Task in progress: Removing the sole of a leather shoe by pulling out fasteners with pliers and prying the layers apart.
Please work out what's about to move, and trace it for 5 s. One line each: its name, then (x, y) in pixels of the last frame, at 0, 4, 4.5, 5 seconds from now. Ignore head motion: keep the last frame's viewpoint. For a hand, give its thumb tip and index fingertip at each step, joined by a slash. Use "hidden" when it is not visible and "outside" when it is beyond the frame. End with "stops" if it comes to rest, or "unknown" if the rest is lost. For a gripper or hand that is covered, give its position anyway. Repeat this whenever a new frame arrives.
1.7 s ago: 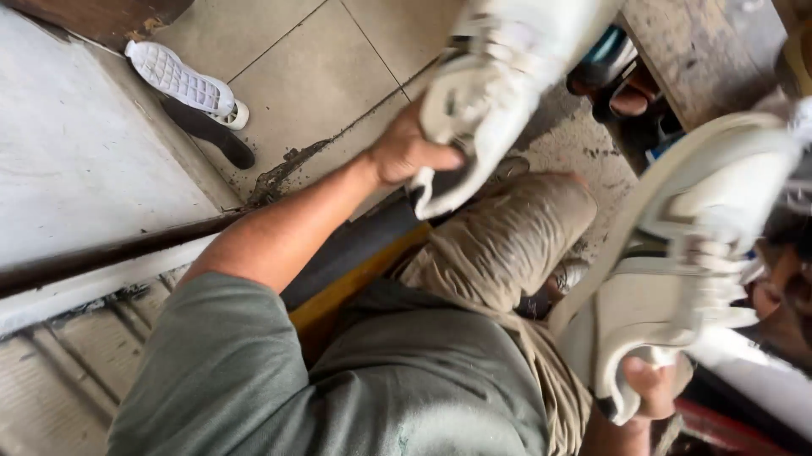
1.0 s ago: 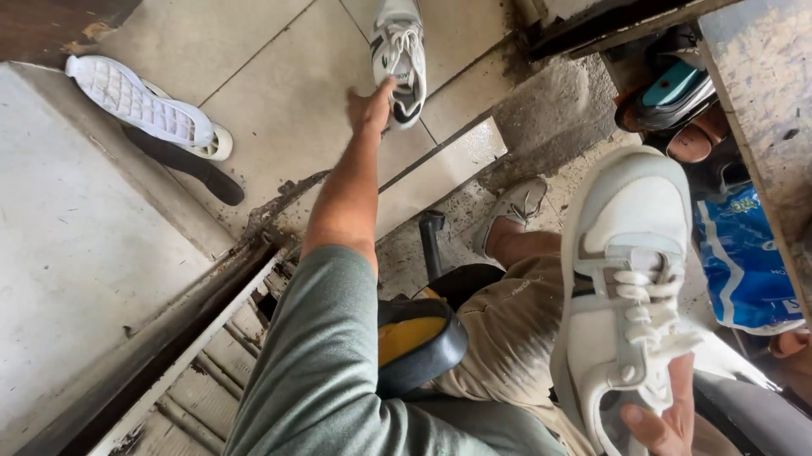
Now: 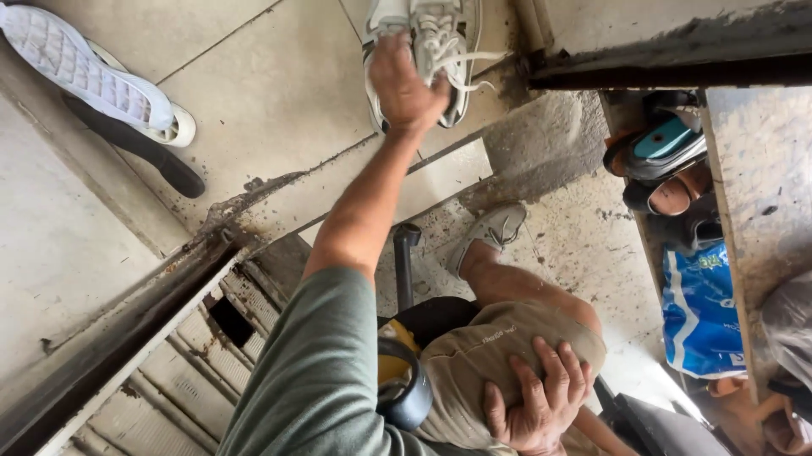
white sneaker: (441, 53) hidden hidden (480, 118)
right hand: (487, 388)/(511, 362) outside outside outside

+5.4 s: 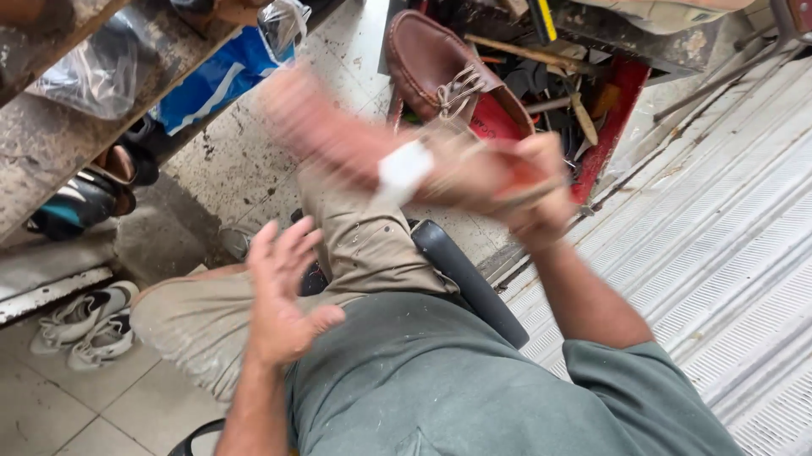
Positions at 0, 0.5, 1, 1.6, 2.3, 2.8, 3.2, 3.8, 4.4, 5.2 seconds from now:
brown leather shoe with stripped sole: (406, 152) (311, 208) (298, 236) (310, 277) (304, 290) (286, 297) (250, 250) (288, 250) (286, 244) (291, 238)
strip of white tape: (403, 171) (320, 168) (323, 209) (339, 238) (295, 286) (277, 296) (344, 320) (664, 118) hidden hidden
left hand: (334, 304)/(284, 243) (316, 220)/(289, 207) (295, 264)/(273, 242) (316, 313)/(304, 296) (274, 334)/(290, 257) (299, 344)/(294, 301) (290, 268)/(218, 245) (317, 276)/(250, 248) (319, 273)/(249, 243) (319, 270)/(237, 242)
right hand: (532, 201)/(517, 164) (459, 181)/(467, 145) (371, 220)/(365, 187) (340, 249)/(336, 245) (321, 300)/(313, 267) (290, 284)/(302, 261) (348, 313)/(383, 337) (651, 129)/(676, 119) (609, 130)/(625, 127) (616, 129)/(644, 124)

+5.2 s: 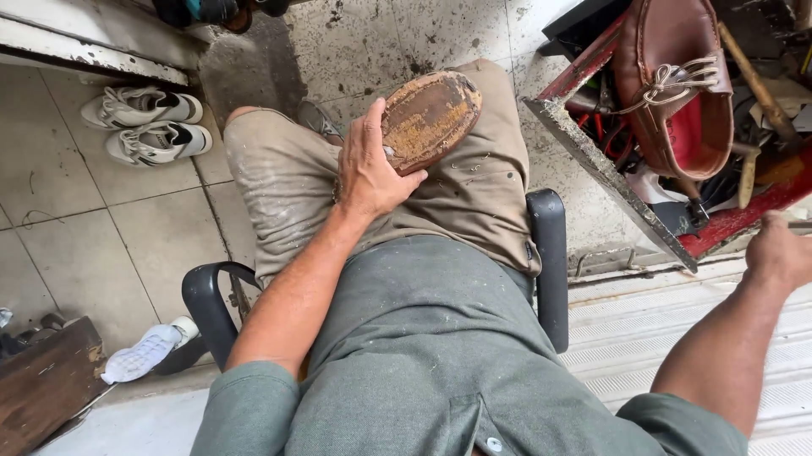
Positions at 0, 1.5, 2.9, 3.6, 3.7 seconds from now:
brown leather shoe with stripped sole: (422, 127) (444, 168) (383, 138) (393, 150) (404, 156)
brown boat shoe with red insole: (675, 86) (675, 86) (675, 86) (660, 83) (687, 104)
left hand: (423, 175)/(377, 99) (436, 195)/(416, 129) (368, 107)/(361, 103) (391, 140)/(400, 122) (415, 155)/(419, 125)
right hand: (767, 203)/(798, 213) (554, 107)/(553, 88) (692, 124)/(703, 123) (673, 181)/(688, 181) (733, 195)/(716, 193)

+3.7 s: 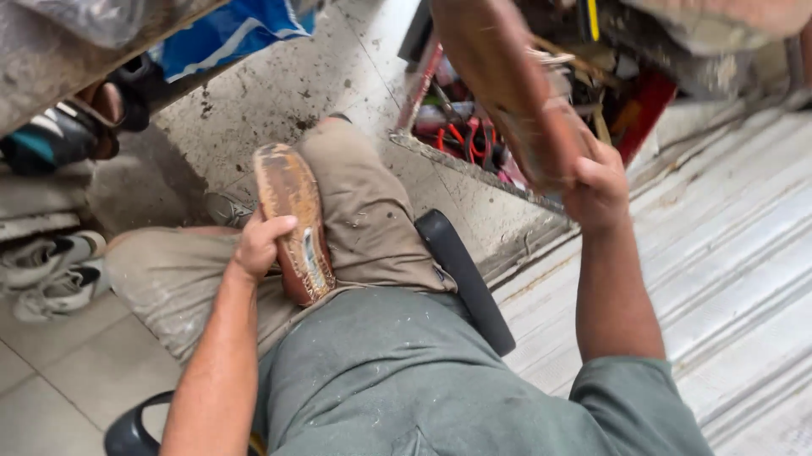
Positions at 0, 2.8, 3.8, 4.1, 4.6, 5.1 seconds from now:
brown leather shoe with stripped sole: (293, 222) (311, 205) (301, 218) (303, 218) (306, 210) (310, 201)
brown boat shoe with red insole: (514, 89) outside stops
left hand: (297, 220)/(295, 188) (279, 249)/(242, 195) (324, 254)/(284, 200) (325, 254)/(285, 199) unknown
right hand: (575, 159)/(563, 161) (632, 42)/(629, 63) outside outside outside outside

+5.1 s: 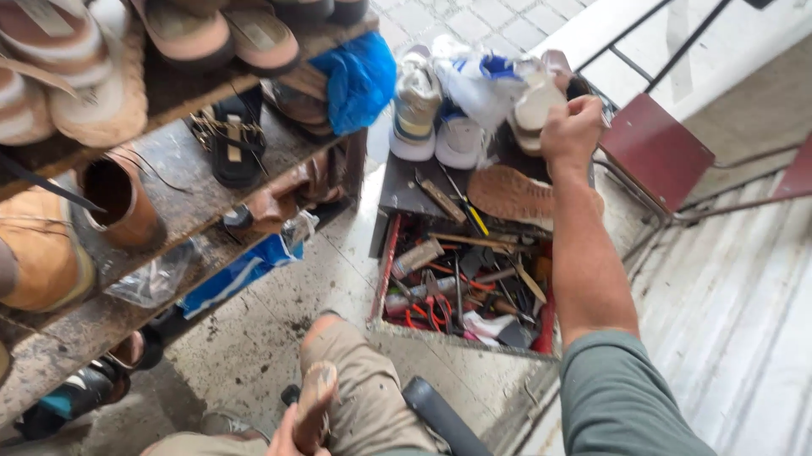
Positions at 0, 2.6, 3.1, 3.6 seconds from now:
brown leather shoe with stripped sole: (315, 405) (324, 416) (295, 447) outside
brown laced leather shoe: (533, 133) outside outside outside
tan rubber sole: (535, 104) outside stops
tan rubber sole: (539, 111) outside stops
left hand: (322, 443)/(292, 404) outside outside outside

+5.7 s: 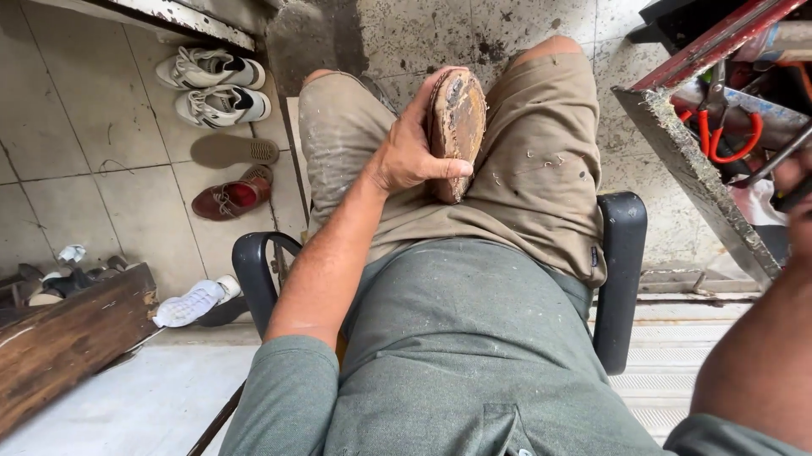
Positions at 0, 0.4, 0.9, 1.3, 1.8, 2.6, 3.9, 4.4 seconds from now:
brown leather shoe with stripped sole: (455, 130) (443, 130) (471, 127) (476, 129) (466, 128) (444, 128) stops
red-handled pliers: hidden (624, 187) (553, 136) (550, 131) (541, 140) (506, 127) (523, 151) (516, 146)
left hand: (470, 171)/(454, 68) (468, 162)/(435, 50) (492, 160)/(463, 51) (494, 164)/(469, 53) (505, 95)/(489, 64) (450, 76)/(462, 68) stops

